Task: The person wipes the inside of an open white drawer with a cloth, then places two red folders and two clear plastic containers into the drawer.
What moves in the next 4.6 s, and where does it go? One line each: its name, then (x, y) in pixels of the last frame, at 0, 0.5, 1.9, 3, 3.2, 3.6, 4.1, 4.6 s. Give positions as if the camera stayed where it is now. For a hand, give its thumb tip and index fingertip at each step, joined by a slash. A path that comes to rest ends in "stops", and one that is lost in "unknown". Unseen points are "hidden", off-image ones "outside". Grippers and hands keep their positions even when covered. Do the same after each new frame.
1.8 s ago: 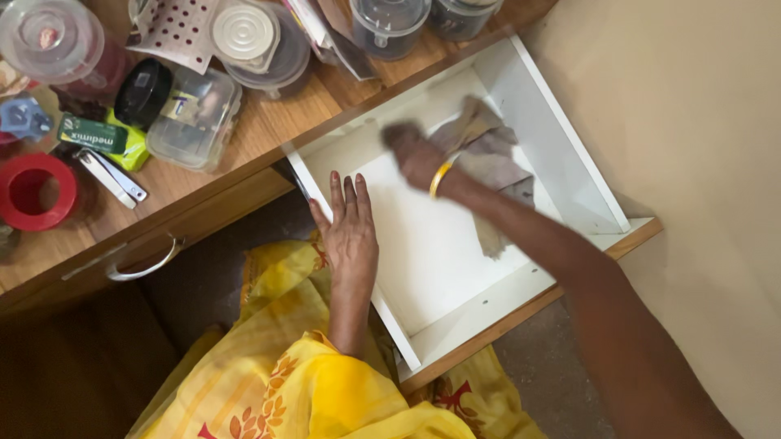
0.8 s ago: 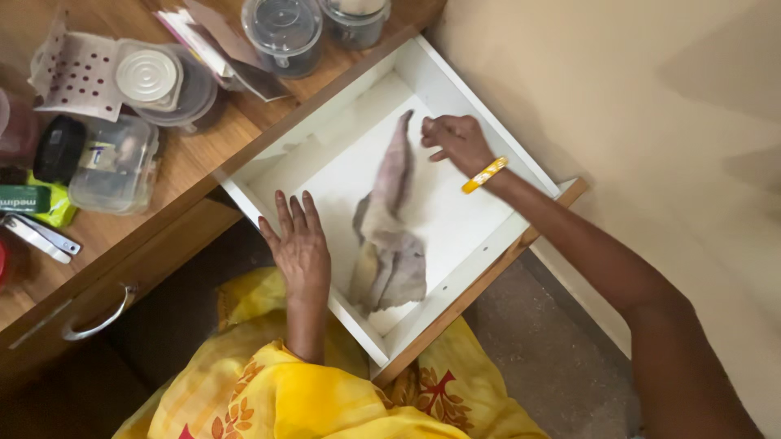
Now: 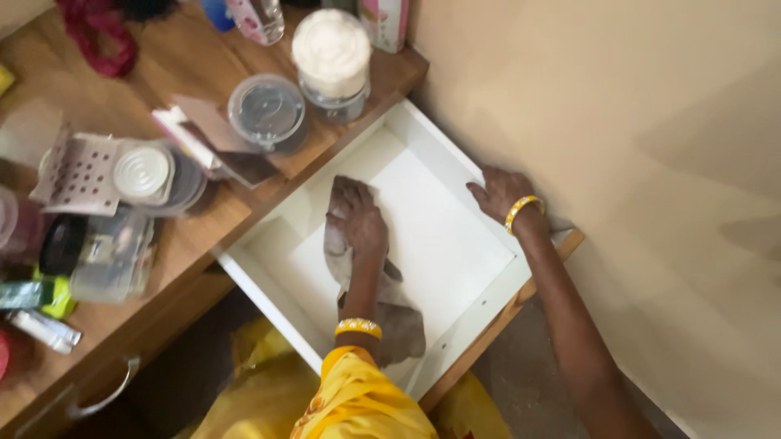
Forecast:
grey cleaning cloth: (370, 274) (397, 291) (392, 277) (403, 273) (377, 274) (396, 274) (388, 283) (395, 274)
left hand: (374, 209)/(358, 181) (488, 252)/(499, 239) (481, 226)/(487, 219) (503, 246)/(512, 237) (459, 220)/(467, 206) (504, 244)/(513, 229) (481, 234)/(488, 215) (501, 250)/(513, 236)
right hand: (467, 184)/(487, 176) (474, 175)/(499, 188) (487, 177)/(507, 182) (486, 177)/(505, 180) (486, 176)/(505, 183) (489, 178)/(508, 183) (524, 229)/(527, 190) (526, 228)/(546, 191)

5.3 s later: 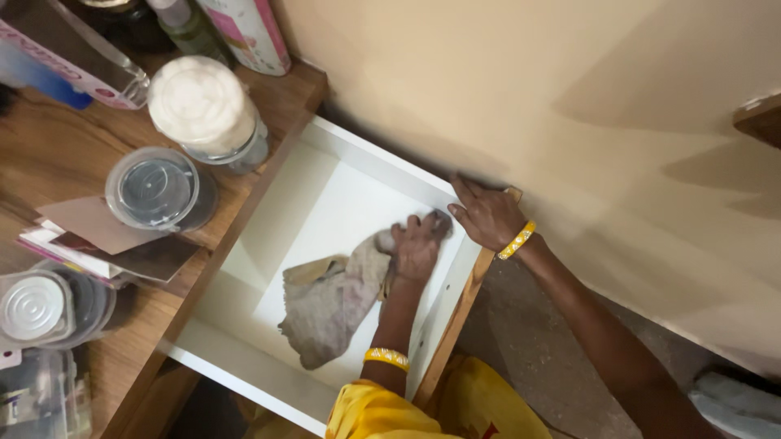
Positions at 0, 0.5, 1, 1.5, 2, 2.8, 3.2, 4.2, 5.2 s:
grey cleaning cloth: (342, 293) (341, 278) (297, 282) (303, 275) (297, 269) (313, 276) (330, 278) (284, 288) (328, 292)
white drawer with wooden front: (336, 283) (334, 273) (315, 273) (321, 277) (319, 273) (311, 273) (310, 283) stops
left hand: (444, 239)/(445, 219) (442, 242)/(459, 223) (388, 224)/(400, 208) (400, 220)/(413, 210) (384, 213)/(396, 201) (421, 257)/(432, 241) (437, 247)/(443, 231) (392, 292)/(408, 272) (432, 250)/(439, 229)
right hand: (451, 207)/(456, 172) (452, 198)/(456, 167) (417, 188)/(426, 173) (417, 182)/(424, 176) (416, 179)/(420, 169) (437, 190)/(436, 180) (440, 199)/(440, 186) (441, 195)/(441, 188) (439, 206)/(442, 194)

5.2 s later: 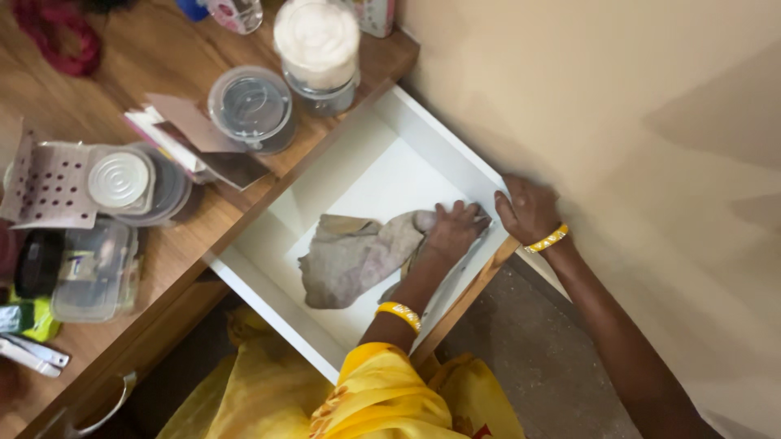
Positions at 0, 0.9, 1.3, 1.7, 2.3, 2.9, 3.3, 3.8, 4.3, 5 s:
grey cleaning cloth: (364, 256) (357, 262) (370, 256) (346, 256) (341, 262) (364, 255) (337, 257) (360, 253) stops
left hand: (474, 238)/(484, 219) (463, 250)/(475, 234) (475, 236)/(484, 219) (453, 260)/(464, 243) (446, 261)/(458, 245) (467, 222)/(478, 212) (400, 174)/(406, 157) (455, 213)/(465, 201) (465, 224)/(471, 203) (464, 227)/(473, 209)

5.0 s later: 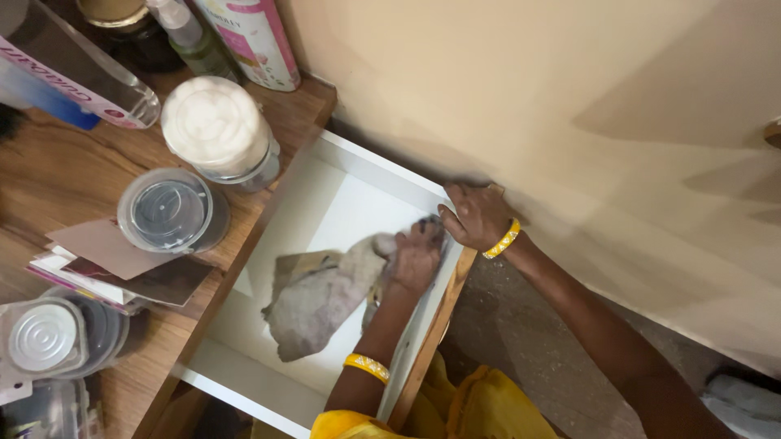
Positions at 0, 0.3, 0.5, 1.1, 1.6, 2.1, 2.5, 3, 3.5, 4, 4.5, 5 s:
grey cleaning cloth: (327, 295) (307, 302) (294, 300) (329, 299) (324, 299) (288, 328) (278, 360) (362, 342) (342, 273) (348, 275) (345, 275) (360, 253)
left hand: (427, 248)/(432, 228) (385, 219)/(394, 205) (341, 202)/(343, 188) (419, 249)/(437, 232) (423, 254)/(441, 240) (385, 322)/(404, 309) (322, 331)/(330, 313) (315, 336)/(317, 316) (267, 376)/(246, 351) (276, 400)/(233, 360) (273, 398)/(233, 363) (275, 405)/(236, 359)
right hand: (444, 210)/(452, 196) (443, 209)/(449, 192) (447, 211)/(451, 190) (438, 211)/(444, 199) (441, 210)/(450, 200) (438, 205)/(442, 193) (434, 220)/(442, 210) (355, 285)/(352, 282) (345, 354)/(337, 351) (327, 360)/(324, 356) (336, 374)/(323, 375) (407, 331)/(405, 332)

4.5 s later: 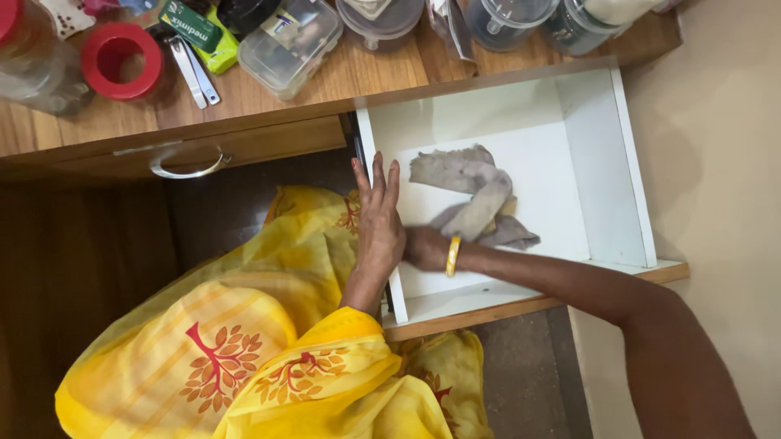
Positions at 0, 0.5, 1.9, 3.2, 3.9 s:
grey cleaning cloth: (476, 198) (502, 193) (527, 164) (483, 163) (501, 174)
right hand: (399, 255)/(389, 247) (476, 277)/(472, 277) (474, 120)/(473, 114) (368, 146)/(364, 134) (419, 133)/(412, 118)

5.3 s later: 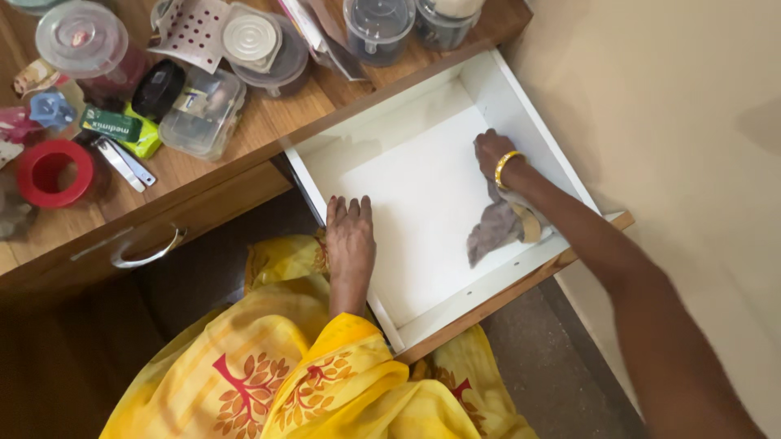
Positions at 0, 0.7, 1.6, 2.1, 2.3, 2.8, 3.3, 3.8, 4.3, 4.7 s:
grey cleaning cloth: (505, 217) (487, 216) (488, 168) (486, 163) (517, 191) (496, 168) (472, 176) (467, 161) (461, 166) (427, 191)
left hand: (357, 224)/(363, 198) (356, 222)/(359, 203) (347, 214)/(364, 190) (348, 213)/(362, 191) (355, 215)/(361, 194) (355, 216)/(364, 194) (356, 215)/(362, 187) (356, 216)/(361, 188) (359, 215)/(362, 175) (369, 201)/(357, 165)
right hand: (485, 156)/(484, 149) (447, 178)/(442, 171) (510, 96)/(506, 89) (535, 133)/(538, 128) (581, 187)/(584, 186) (507, 93)/(507, 86) (420, 161)/(412, 149) (417, 127)/(407, 117) (400, 144)/(393, 135) (365, 224)/(357, 221)

